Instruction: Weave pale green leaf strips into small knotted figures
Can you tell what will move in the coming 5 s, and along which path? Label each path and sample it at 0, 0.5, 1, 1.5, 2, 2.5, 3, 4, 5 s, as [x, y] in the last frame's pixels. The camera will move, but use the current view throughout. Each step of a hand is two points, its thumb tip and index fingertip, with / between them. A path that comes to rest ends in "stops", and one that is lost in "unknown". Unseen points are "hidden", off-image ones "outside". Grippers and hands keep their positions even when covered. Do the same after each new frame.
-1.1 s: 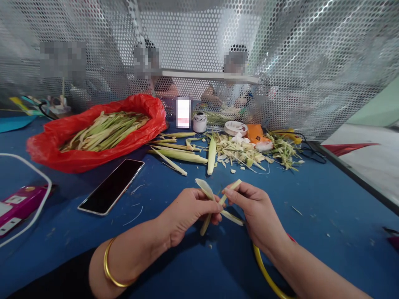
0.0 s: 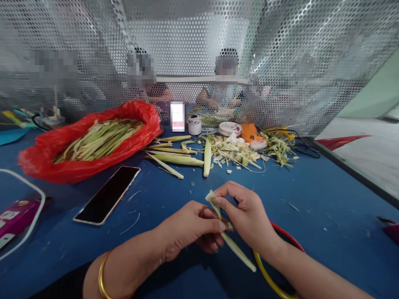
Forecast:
pale green woven leaf strip figure: [223, 224] [208, 190] [206, 189] [217, 206] [209, 187] [209, 191] [208, 190] [208, 189] [218, 202]
left hand: [233, 224]/[225, 235] [217, 190]/[214, 196] [211, 182]/[212, 192] [223, 200]/[222, 207] [219, 193]/[217, 187] [215, 192]/[209, 184] [212, 188]/[208, 184] [209, 183]/[213, 185] [225, 197]/[225, 208]
right hand: [218, 194]/[218, 203] [215, 196]/[222, 211] [218, 190]/[217, 201] [221, 186]/[222, 195] [209, 204]/[208, 206] [214, 204]/[215, 217] [213, 209]/[215, 222] [220, 192]/[217, 190] [218, 187]/[221, 195]

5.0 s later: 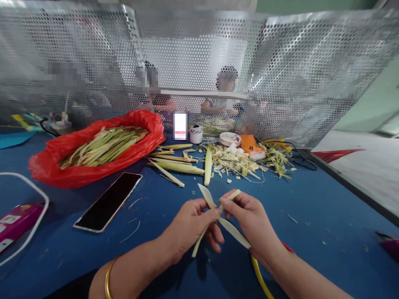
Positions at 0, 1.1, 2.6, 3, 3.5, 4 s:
pale green woven leaf strip figure: [219, 212] [217, 213] [208, 202] [217, 213] [211, 197] [215, 191]
left hand: [226, 207]/[225, 218] [226, 210]/[219, 215] [214, 199]/[208, 196] [225, 213]/[218, 213] [206, 187]/[212, 193] [198, 178]/[213, 189]
right hand: [220, 197]/[222, 205] [220, 196]/[223, 205] [218, 205]/[221, 220] [217, 201]/[223, 213] [234, 189]/[232, 190] [222, 201]/[224, 214]

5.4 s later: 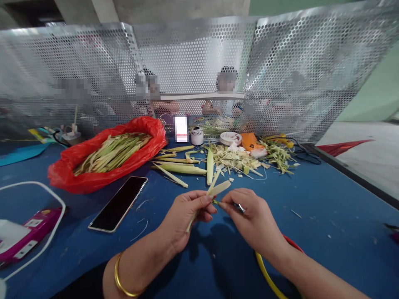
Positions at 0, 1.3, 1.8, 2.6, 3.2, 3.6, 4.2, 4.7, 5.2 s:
pale green woven leaf strip figure: [212, 196] [216, 202] [217, 205] [218, 207] [208, 193] [224, 212] [222, 216] [216, 218] [221, 220]
left hand: [216, 197]/[215, 200] [219, 198]/[217, 200] [221, 206]/[220, 207] [218, 198]/[220, 206] [212, 192]/[213, 194] [229, 212]/[228, 213] [229, 215]/[224, 218] [222, 232]/[220, 246] [223, 215]/[217, 234]
right hand: [222, 204]/[227, 217] [224, 193]/[222, 194] [224, 196]/[223, 204] [224, 190]/[223, 197] [218, 197]/[220, 206] [219, 199]/[223, 205] [220, 199]/[227, 211] [215, 215]/[216, 219] [227, 202]/[227, 195]

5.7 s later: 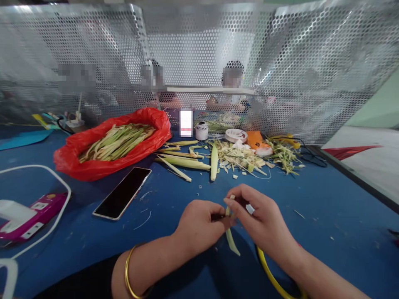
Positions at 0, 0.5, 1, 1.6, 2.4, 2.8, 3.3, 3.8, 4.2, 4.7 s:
pale green woven leaf strip figure: [228, 214] [220, 199] [220, 196] [217, 194] [221, 196] [221, 197] [221, 198] [219, 198] [217, 197] [223, 200]
left hand: [230, 218]/[223, 234] [225, 196]/[225, 205] [228, 201]/[232, 195] [225, 194]/[227, 193] [226, 198]/[225, 193] [223, 197]/[223, 194] [225, 196]/[224, 195] [221, 198]/[220, 195] [217, 196]/[217, 196] [224, 203]/[223, 202]
right hand: [229, 199]/[229, 205] [230, 198]/[226, 201] [231, 200]/[224, 202] [227, 207]/[215, 211] [222, 195]/[223, 202] [232, 195]/[220, 190] [228, 194]/[227, 200] [225, 194]/[224, 193] [228, 199]/[219, 197] [227, 197]/[226, 206]

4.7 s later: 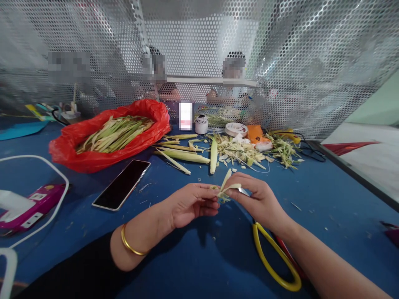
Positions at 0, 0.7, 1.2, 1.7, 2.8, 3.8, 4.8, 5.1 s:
left hand: [223, 195]/[221, 194] [224, 195]/[224, 196] [225, 196]/[228, 201] [228, 194]/[226, 188] [221, 194]/[215, 188] [220, 194]/[217, 192] [220, 196]/[221, 188] [222, 195]/[222, 188]

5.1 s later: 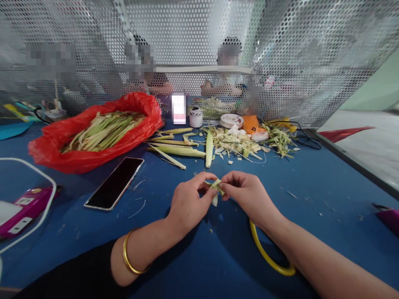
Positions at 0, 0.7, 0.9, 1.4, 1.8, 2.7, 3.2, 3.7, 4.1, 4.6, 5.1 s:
pale green woven leaf strip figure: [216, 188] [217, 189] [217, 187] [224, 201] [224, 200] [225, 211] [213, 187] [208, 178] [208, 173] [211, 172] [213, 173]
left hand: [216, 189]/[217, 182] [221, 189]/[221, 184] [221, 189]/[221, 183] [224, 200]/[229, 198] [228, 203]/[229, 199] [235, 216]/[229, 223] [221, 186]/[220, 194] [219, 184]/[216, 184] [214, 176]/[214, 176] [216, 179]/[215, 172] [216, 178]/[219, 173]
right hand: [218, 184]/[220, 187] [220, 186]/[224, 175] [221, 179]/[221, 180] [220, 186]/[225, 194] [222, 174]/[225, 183] [214, 182]/[219, 191] [222, 175]/[223, 182] [216, 189]/[231, 204] [222, 180]/[225, 184] [209, 185]/[210, 195] [212, 183]/[210, 187]

